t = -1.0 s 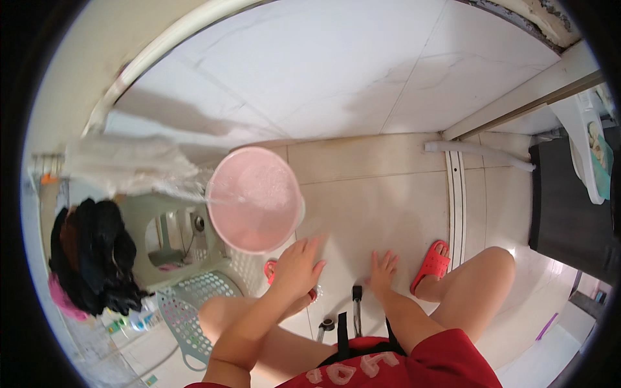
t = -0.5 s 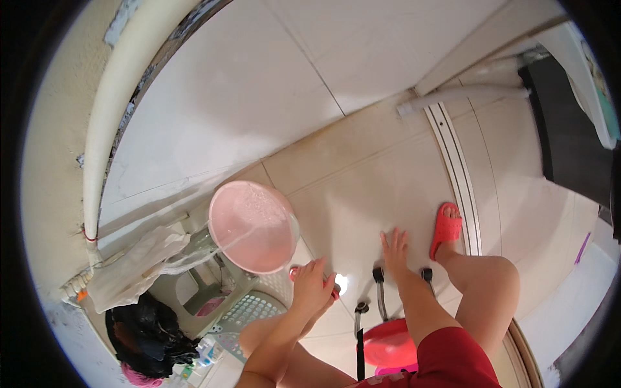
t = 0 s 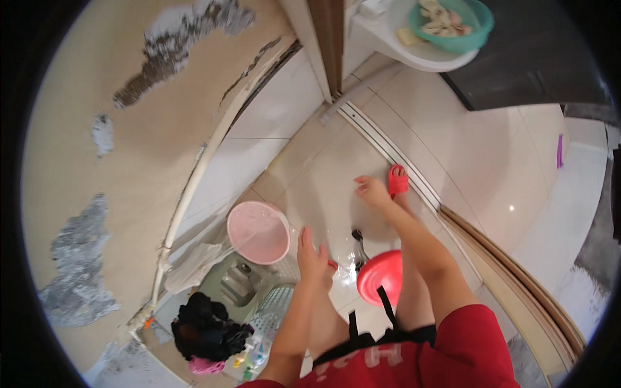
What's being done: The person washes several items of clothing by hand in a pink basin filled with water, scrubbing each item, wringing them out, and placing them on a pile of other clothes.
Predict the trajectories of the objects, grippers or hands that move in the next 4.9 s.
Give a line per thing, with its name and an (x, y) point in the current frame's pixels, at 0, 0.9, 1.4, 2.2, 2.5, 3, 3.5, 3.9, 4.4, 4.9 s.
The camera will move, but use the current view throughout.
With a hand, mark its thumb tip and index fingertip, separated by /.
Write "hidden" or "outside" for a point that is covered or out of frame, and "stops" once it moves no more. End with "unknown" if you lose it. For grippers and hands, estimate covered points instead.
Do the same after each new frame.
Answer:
left hand: (321, 246)/(307, 230) (488, 110)/(486, 55) (580, 187)/(594, 177) unknown
right hand: (360, 191)/(359, 181) (547, 209)/(549, 195) (517, 308)/(523, 298) (513, 335)/(518, 327) (555, 281)/(556, 270) (585, 238)/(584, 233) (604, 207)/(603, 203) (611, 178)/(610, 174) unknown

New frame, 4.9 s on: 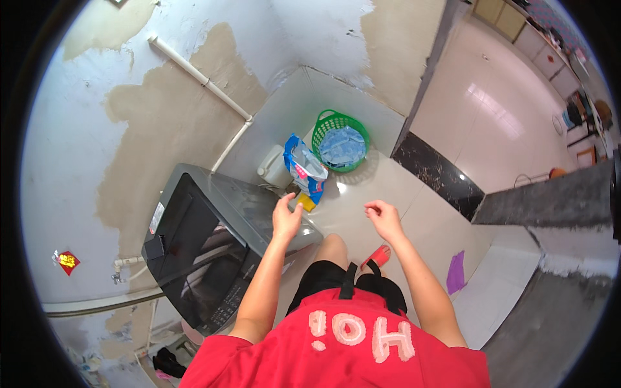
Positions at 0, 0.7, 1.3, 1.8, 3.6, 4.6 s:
blue and white detergent bag: (305, 169) (307, 166) (309, 170) (314, 178) (248, 365) (200, 353)
left hand: (300, 205)/(293, 195) (309, 177)/(299, 183) (300, 179)/(302, 187) (283, 170)/(289, 190) (258, 372)/(260, 372) (205, 371)/(212, 372)
right hand: (370, 210)/(366, 206) (329, 178)/(327, 179) (344, 171)/(342, 172) (338, 164)/(338, 135) (214, 355)/(222, 352) (190, 337)/(190, 337)

